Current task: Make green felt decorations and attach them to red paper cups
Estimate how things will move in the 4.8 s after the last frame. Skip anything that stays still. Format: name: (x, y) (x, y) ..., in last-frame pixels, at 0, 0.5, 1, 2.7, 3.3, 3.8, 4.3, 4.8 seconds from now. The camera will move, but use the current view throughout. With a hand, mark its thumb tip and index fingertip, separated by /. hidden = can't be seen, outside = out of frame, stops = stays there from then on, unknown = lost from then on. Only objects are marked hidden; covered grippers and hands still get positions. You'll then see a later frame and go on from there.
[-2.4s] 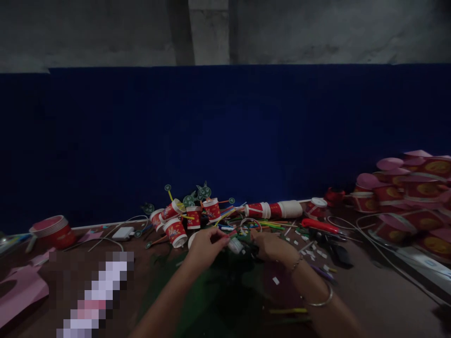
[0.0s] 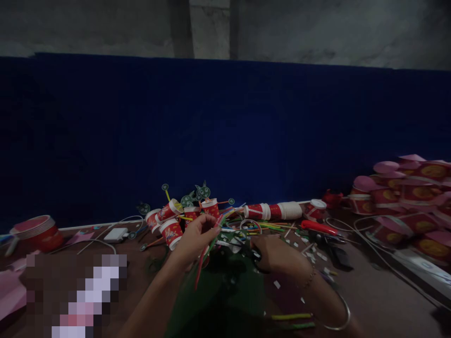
taped bunch of red, green and clear straws: (211, 240) (214, 243) (219, 239) (229, 238) (232, 238) (227, 231) (218, 228) (210, 227)
small roll of clear tape: (233, 246) (228, 247) (227, 240) hidden hidden (221, 241) stops
right hand: (261, 260)/(253, 254) (259, 274)/(248, 257) (258, 255)/(250, 253) (225, 215)/(228, 223) (227, 210)/(229, 220) (224, 211)/(222, 219) (218, 223)/(218, 237) (230, 227)/(233, 225)

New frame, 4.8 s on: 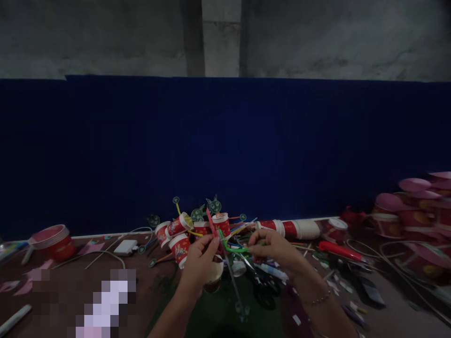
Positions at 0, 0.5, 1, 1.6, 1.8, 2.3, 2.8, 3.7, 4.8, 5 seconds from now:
red paper cup with white rim: (214, 275) (214, 275) (214, 275) (214, 275) (214, 275) hidden hidden (215, 268) (225, 259) (226, 257)
taped bunch of red, green and clear straws: (225, 249) (238, 251) (231, 249) (233, 256) (230, 254) (234, 255) (237, 250) (248, 240) (245, 252) (244, 254)
left hand: (223, 237)/(225, 242) (241, 255)/(239, 272) (230, 243)/(232, 246) (232, 245)/(234, 252) (230, 243)/(230, 251) (233, 245)/(235, 256) (239, 253)/(239, 265) (217, 279)/(218, 243) (221, 269)/(226, 231) (231, 269)/(226, 230)
right hand: (247, 250)/(249, 246) (236, 250)/(236, 257) (238, 253)/(232, 243) (239, 265)/(227, 242) (239, 258)/(231, 240) (241, 263)/(229, 245) (242, 261)/(230, 245) (244, 237)/(238, 236) (243, 253)/(231, 249) (240, 254)/(228, 250)

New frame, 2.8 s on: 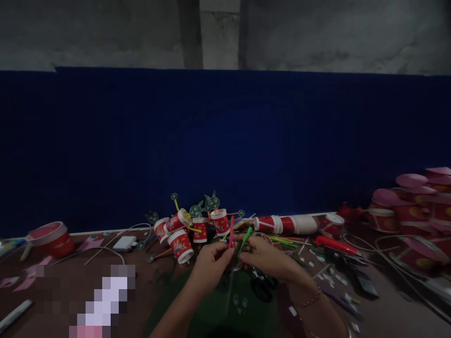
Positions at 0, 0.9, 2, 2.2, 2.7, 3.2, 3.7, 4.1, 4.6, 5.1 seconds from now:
red paper cup with white rim: hidden (213, 264) (223, 254) (224, 253) (229, 251) (232, 250) (237, 251) (234, 249) (236, 249) (237, 251)
taped bunch of red, green and clear straws: (235, 246) (246, 236) (243, 248) (242, 249) (247, 239) (242, 232) (251, 243) stops
left hand: (236, 249)/(237, 260) (215, 274)/(216, 239) (219, 264)/(224, 227) (229, 264)/(225, 226) (242, 278)/(235, 231) (233, 269)/(231, 231) (234, 269)/(236, 233) (230, 264)/(233, 230) (236, 268)/(233, 230) (238, 271)/(236, 231)
right hand: (240, 256)/(228, 241) (242, 233)/(236, 233) (240, 249)/(228, 245) (238, 250)/(226, 246) (242, 237)/(237, 236) (255, 232)/(251, 220) (245, 235)/(244, 235) (243, 246)/(240, 253) (245, 249)/(243, 226) (249, 239)/(246, 230)

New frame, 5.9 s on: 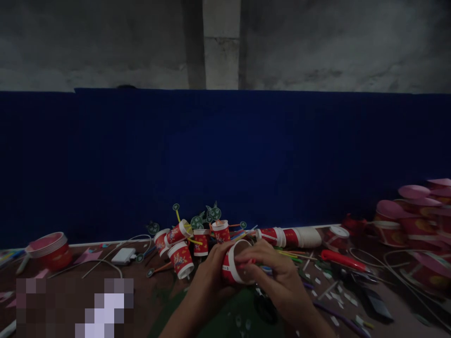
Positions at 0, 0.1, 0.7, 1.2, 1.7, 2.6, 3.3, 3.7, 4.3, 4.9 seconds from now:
red paper cup with white rim: (237, 263) (239, 264) (239, 269) (239, 268) (242, 273) (241, 271) (240, 259) (232, 257) (239, 265) (233, 259)
taped bunch of red, green and clear straws: (248, 259) (248, 257) hidden hidden hidden hidden hidden (235, 258) (251, 290) (238, 272)
left hand: (239, 282)/(237, 244) (238, 283)/(238, 244) (233, 280)/(240, 247) (233, 280)/(240, 247) (237, 283)/(244, 252) (237, 282)/(243, 251) (236, 277)/(233, 246) (228, 271)/(225, 243) (234, 273)/(233, 244) (238, 275)/(226, 245)
right hand: (247, 265)/(236, 266) (248, 256)/(238, 258) (247, 267)/(241, 278) (246, 264)/(243, 273) (248, 263)/(244, 278) (246, 267)/(242, 279) (243, 264)/(231, 264) (232, 312)/(216, 309) (250, 261)/(245, 257) (252, 277)/(240, 266)

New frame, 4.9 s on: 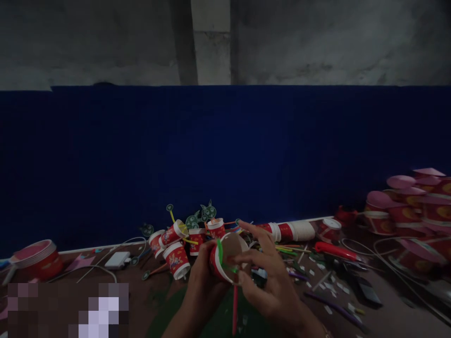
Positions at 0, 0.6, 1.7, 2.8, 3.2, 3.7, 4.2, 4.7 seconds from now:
red paper cup with white rim: (228, 258) (237, 269) (220, 245) (230, 260) (231, 261) (232, 261) (232, 262) (225, 253)
taped bunch of red, green and clear straws: (232, 271) (241, 266) (225, 250) (241, 275) (242, 276) (242, 275) (241, 271) (218, 245)
left hand: (233, 274)/(220, 245) (244, 287)/(235, 249) (225, 261)/(211, 234) (237, 279)/(229, 245) (238, 280)/(233, 245) (238, 281)/(233, 245) (238, 283)/(235, 247) (241, 282)/(237, 257)
right hand: (246, 275)/(233, 265) (255, 247)/(247, 246) (229, 281)/(238, 306) (239, 255)/(237, 269) (242, 255)/(237, 264) (240, 255)/(237, 263) (237, 246)/(233, 257) (239, 237)/(239, 244)

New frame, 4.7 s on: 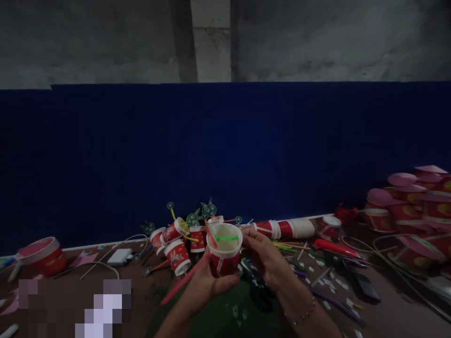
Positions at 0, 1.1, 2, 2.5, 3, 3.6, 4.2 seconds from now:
red paper cup with white rim: (225, 250) (236, 259) (245, 265) (227, 286) (207, 281) (202, 278) (198, 283)
taped bunch of red, green and clear straws: (218, 242) (234, 247) (245, 254) (226, 268) (204, 270) (200, 276) (196, 287)
left hand: (240, 277)/(237, 253) (244, 281)/(240, 255) (255, 293)/(250, 261) (237, 307)/(227, 274) (215, 293)/(208, 274) (203, 283)/(194, 279) (226, 322)/(237, 316)
right hand: (239, 234)/(239, 241) (242, 246)/(237, 241) (246, 240)/(242, 241) (229, 261)/(227, 260) (247, 256)/(241, 248) (246, 291)/(240, 292) (246, 278)/(236, 258)

